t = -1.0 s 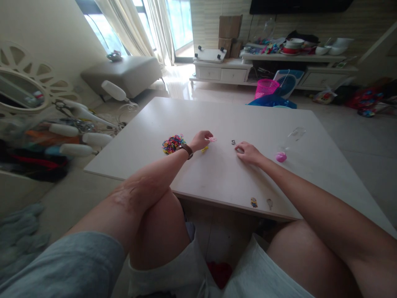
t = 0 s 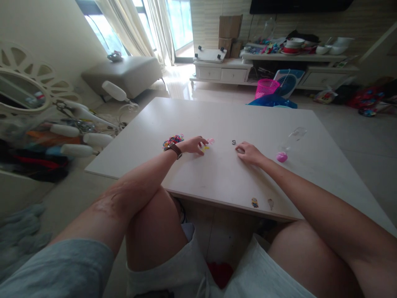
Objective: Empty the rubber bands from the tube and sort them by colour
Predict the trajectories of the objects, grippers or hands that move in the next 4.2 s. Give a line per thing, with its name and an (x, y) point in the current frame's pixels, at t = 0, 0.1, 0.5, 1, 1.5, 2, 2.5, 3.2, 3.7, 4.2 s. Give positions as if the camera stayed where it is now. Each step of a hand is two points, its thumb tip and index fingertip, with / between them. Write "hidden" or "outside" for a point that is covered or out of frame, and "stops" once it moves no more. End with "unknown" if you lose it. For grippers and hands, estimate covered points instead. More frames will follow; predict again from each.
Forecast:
left hand: (204, 154)/(209, 145) (204, 153)/(208, 147) (206, 154)/(207, 152) (191, 141)/(192, 140) (183, 150)/(188, 149) (185, 148)/(188, 144) (185, 147)/(190, 143) (186, 148)/(187, 148) (184, 148)/(187, 148) (184, 147)/(186, 145)

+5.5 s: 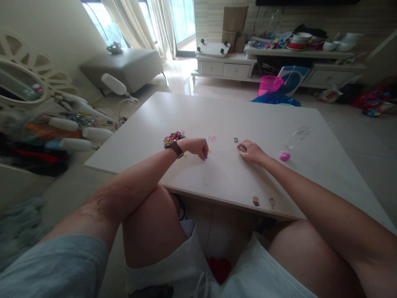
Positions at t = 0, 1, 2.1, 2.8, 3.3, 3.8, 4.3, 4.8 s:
yellow rubber band: hidden hidden (190, 146) (189, 145) (194, 144) (207, 150) (207, 150) hidden
left hand: (204, 161)/(205, 159) (182, 156)/(184, 154) (187, 144)/(189, 143) (189, 146)/(189, 145) (191, 146)/(193, 144) (196, 145)/(198, 141) (201, 141)/(203, 139) (183, 150)/(185, 148)

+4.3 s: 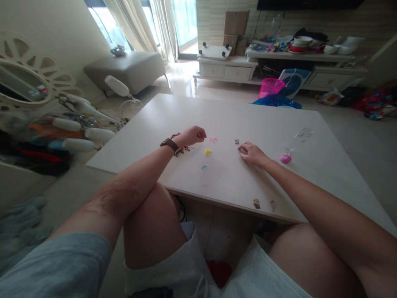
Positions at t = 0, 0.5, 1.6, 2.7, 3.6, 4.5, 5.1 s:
black rubber band: hidden hidden hidden (220, 154) (240, 142) stops
left hand: (202, 142)/(204, 141) (184, 151)/(186, 149) (187, 153)/(188, 151) (220, 158)/(220, 150) (192, 139)/(192, 138) (182, 146)/(183, 146) (200, 146)/(199, 147)
right hand: (242, 154)/(237, 151) (242, 154)/(238, 151) (242, 154)/(238, 151) (220, 157)/(216, 157) (243, 140)/(243, 140) (247, 153)/(243, 151) (232, 152)/(232, 152)

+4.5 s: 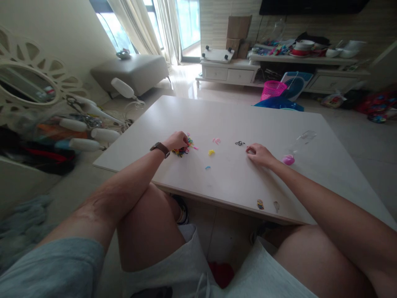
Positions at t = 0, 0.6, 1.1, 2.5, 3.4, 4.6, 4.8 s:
red rubber band: hidden (205, 146) (224, 158) (236, 156) stops
red rubber band: hidden hidden hidden hidden hidden (228, 156) (237, 152)
left hand: (185, 146)/(187, 147) (203, 147)/(202, 148) (224, 160)/(222, 159) (183, 144)/(182, 142) (198, 142)/(197, 141) (230, 158)/(229, 155) (205, 140)/(205, 138)
right hand: (249, 154)/(246, 153) (235, 153)/(235, 153) (226, 158)/(224, 159) (239, 157)/(237, 157) (238, 155)/(236, 155) (230, 157)/(227, 159) (238, 152)/(236, 153)

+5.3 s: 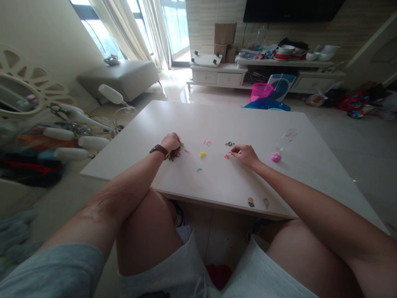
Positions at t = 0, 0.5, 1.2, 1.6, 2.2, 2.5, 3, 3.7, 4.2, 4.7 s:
left hand: (179, 147)/(180, 145) (180, 144)/(180, 142) (195, 163)/(196, 162) (200, 169)/(202, 168) (196, 168)/(196, 165) (202, 175)/(203, 168) (190, 151)/(188, 150) (175, 148)/(178, 148) (176, 152)/(176, 152) (179, 146)/(179, 147)

